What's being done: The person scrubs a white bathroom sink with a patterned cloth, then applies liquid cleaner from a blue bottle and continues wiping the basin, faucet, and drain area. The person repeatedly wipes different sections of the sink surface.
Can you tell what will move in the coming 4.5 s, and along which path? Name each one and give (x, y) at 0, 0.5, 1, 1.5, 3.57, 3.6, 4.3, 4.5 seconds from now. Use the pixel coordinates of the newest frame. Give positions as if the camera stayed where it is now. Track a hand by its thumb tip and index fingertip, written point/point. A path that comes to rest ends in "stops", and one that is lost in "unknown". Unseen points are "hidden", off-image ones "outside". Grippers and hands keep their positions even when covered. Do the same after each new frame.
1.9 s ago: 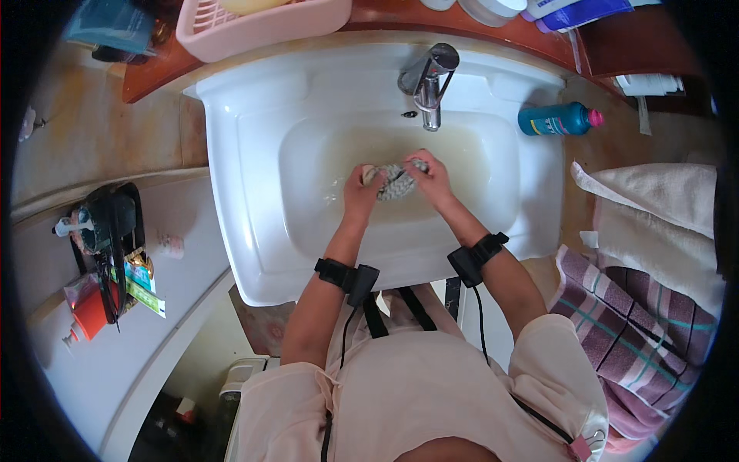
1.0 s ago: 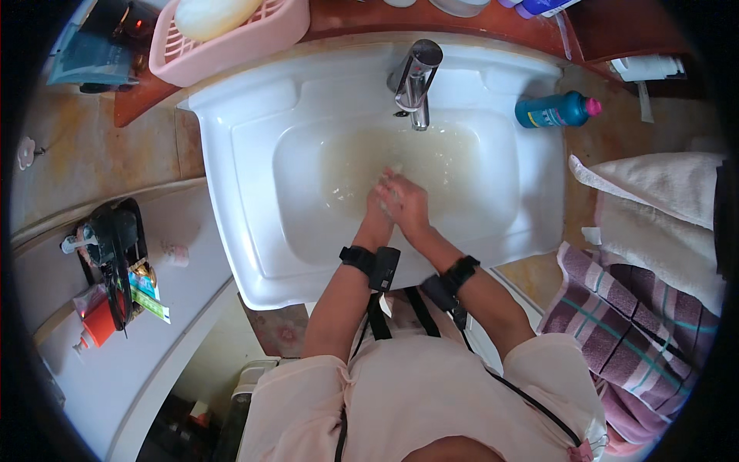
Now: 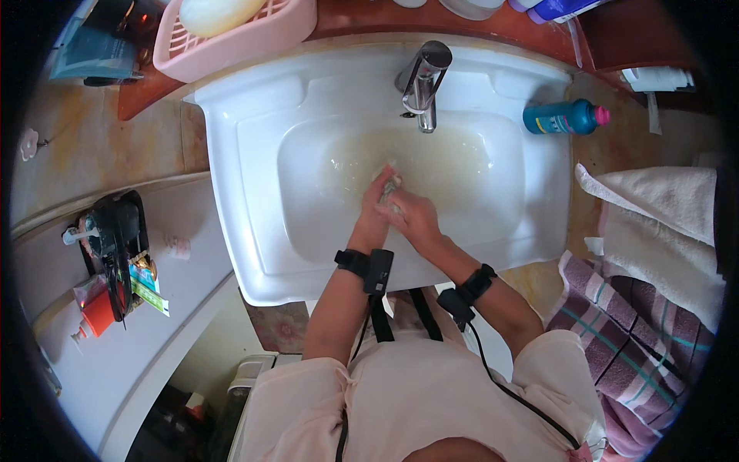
grey zigzag-patterned cloth: (391, 191) (394, 180) (393, 197) (395, 175) (487, 204) (487, 203) (482, 190) (479, 189)
left hand: (387, 171)/(395, 168) (363, 182)/(359, 180) (383, 175)/(389, 169) (370, 139)/(387, 151) (396, 155)/(391, 149) (395, 154)/(390, 149) (391, 155)/(388, 157) (390, 156)/(388, 157)
right hand: (386, 209)/(390, 203) (413, 179)/(411, 167) (398, 201)/(397, 193) (418, 172)/(407, 172) (506, 208)/(493, 219) (505, 207)/(493, 218) (499, 190)/(487, 200) (497, 190)/(487, 200)

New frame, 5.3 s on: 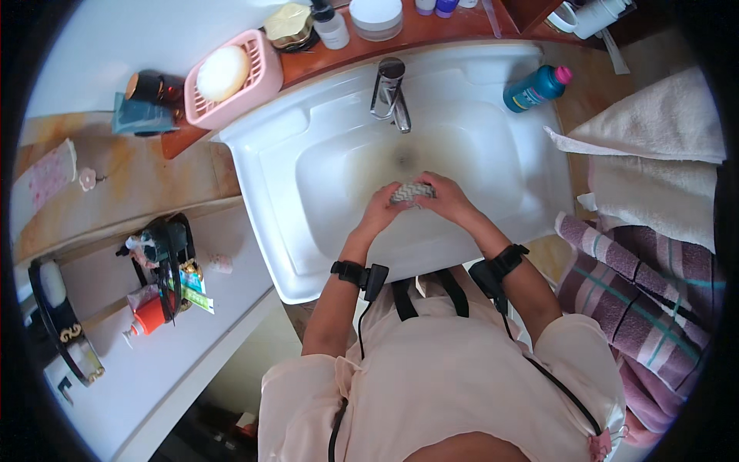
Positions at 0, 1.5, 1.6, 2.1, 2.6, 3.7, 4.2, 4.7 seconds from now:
grey zigzag-patterned cloth: (411, 193) (365, 212) (353, 208) (319, 207) stops
left hand: (409, 204)/(403, 188) (357, 205)/(359, 200) (350, 205)/(351, 197) (309, 194)/(311, 191) stops
right hand: (415, 198)/(417, 184) (364, 227)/(368, 209) (354, 237)/(355, 220) (433, 156)/(444, 142) (380, 102)/(380, 80) (387, 95)/(384, 78) (433, 121)/(418, 118) (374, 139)/(364, 144)

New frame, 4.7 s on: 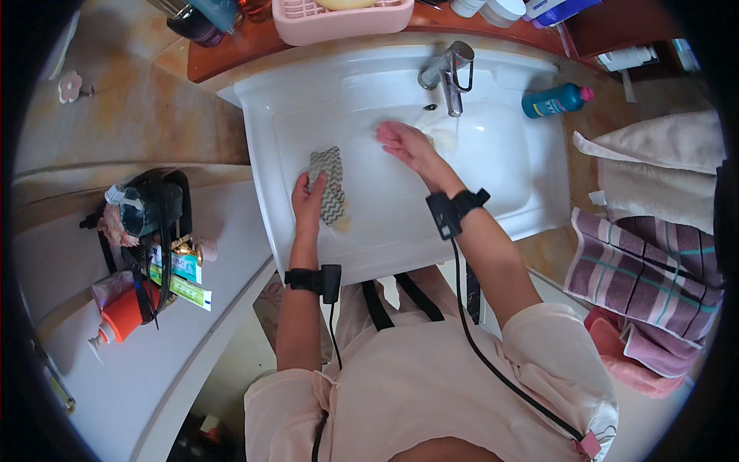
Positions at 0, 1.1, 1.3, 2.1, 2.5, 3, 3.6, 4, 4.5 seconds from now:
grey zigzag-patterned cloth: (329, 185) (466, 150) (438, 152) (446, 134) (501, 123) (444, 125) (422, 140) (444, 135) (466, 151)
left hand: (322, 174)/(321, 171) (426, 126)/(426, 125) (421, 117)/(428, 119) (424, 121)/(431, 115) (448, 96)/(426, 79) (428, 89)/(417, 80) (339, 175)/(342, 161) (339, 171)/(339, 163) (337, 172)/(336, 164)
right hand: (395, 122)/(382, 127) (473, 145)/(470, 138) (436, 143)/(439, 132) (450, 135)/(452, 126) (505, 125)/(510, 117) (457, 133)/(449, 119) (429, 154)/(422, 142) (446, 140)/(446, 138) (454, 160)/(451, 141)

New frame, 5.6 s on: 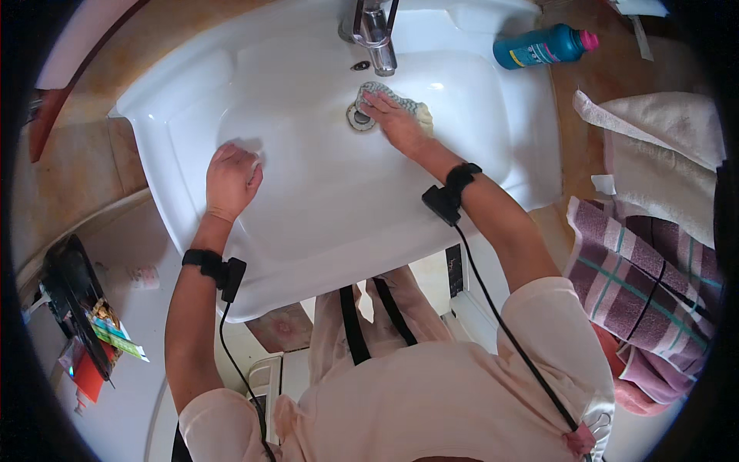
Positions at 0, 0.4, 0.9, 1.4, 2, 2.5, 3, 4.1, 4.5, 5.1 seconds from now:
grey zigzag-patterned cloth: (391, 105) (398, 110) (336, 117) (298, 140) (319, 141) (344, 136) (353, 141) (406, 161) (445, 169) (471, 125)
left hand: (256, 166)/(254, 161) (256, 166)/(253, 162) (251, 161)/(252, 152) (246, 159)/(252, 136) (249, 159)/(254, 142) (248, 158)/(252, 142) (247, 159)/(252, 142) stops
right hand: (387, 121)/(363, 107) (386, 112)/(373, 92) (332, 128)/(311, 115) (300, 166)/(275, 149) (307, 181)/(294, 151) (328, 164)/(328, 135) (336, 166)/(332, 140) (397, 193)/(386, 175) (427, 189)/(428, 170) (455, 150)/(457, 125)

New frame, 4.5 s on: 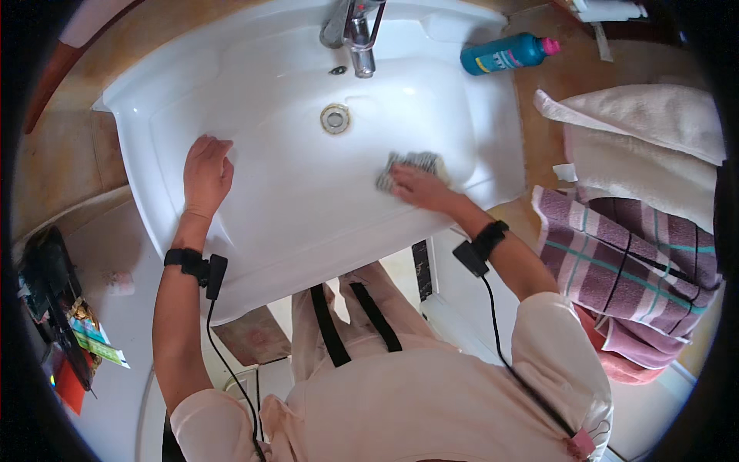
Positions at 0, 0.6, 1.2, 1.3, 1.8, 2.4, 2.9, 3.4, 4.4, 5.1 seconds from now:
grey zigzag-patterned cloth: (412, 170) (437, 128) (444, 143) (437, 158) (366, 183) (369, 118) (288, 135) (277, 166) (283, 171) (283, 177)
blue cleaner bottle with pink cap: (507, 53) (507, 53) (507, 53) (507, 53) (507, 53) (505, 54) (500, 66) (445, 153) (459, 132) (468, 92)
left hand: (223, 159)/(228, 142) (219, 159)/(225, 144) (222, 157)/(228, 142) (221, 157)/(226, 141) (269, 179)/(270, 154) (370, 137)/(386, 118) (285, 139)/(288, 131) (279, 152)/(276, 158) (286, 159)/(281, 157) (291, 173)/(283, 163)
right hand: (396, 188)/(396, 171) (422, 151)/(424, 127) (432, 171)/(435, 149) (409, 185)/(410, 164) (418, 131)/(424, 117) (490, 61)/(511, 56) (472, 71)/(500, 60) (427, 153)/(434, 134) (448, 142)/(468, 119) (451, 103)/(473, 86)

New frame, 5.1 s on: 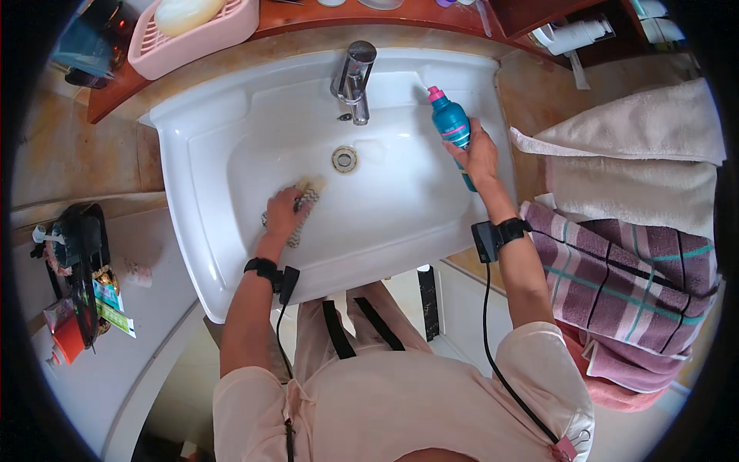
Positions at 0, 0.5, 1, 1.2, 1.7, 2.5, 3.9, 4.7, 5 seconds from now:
grey zigzag-patterned cloth: (298, 206) (297, 206) (297, 206) (297, 206) (298, 204) (300, 205) (326, 185) (374, 191) (428, 142)
blue cleaner bottle with pink cap: (456, 134) (458, 105) (458, 98) (454, 98) (432, 79) (452, 77) (497, 93) (496, 101) (496, 101)
left hand: (305, 203)/(299, 194) (305, 214)/(300, 197) (304, 216)/(300, 198) (305, 215)/(300, 198) (305, 215)/(302, 197) (306, 214)/(302, 198) (318, 180)/(319, 172) (361, 171)/(373, 167) (298, 184)/(296, 173)
right hand: (446, 144)/(466, 128) (451, 121)/(467, 103) (454, 113)/(466, 89) (444, 114)/(461, 90) (430, 98)/(446, 77) (454, 93)/(456, 61) (486, 95)/(500, 83) (373, 208)/(373, 183) (433, 149)/(434, 146)

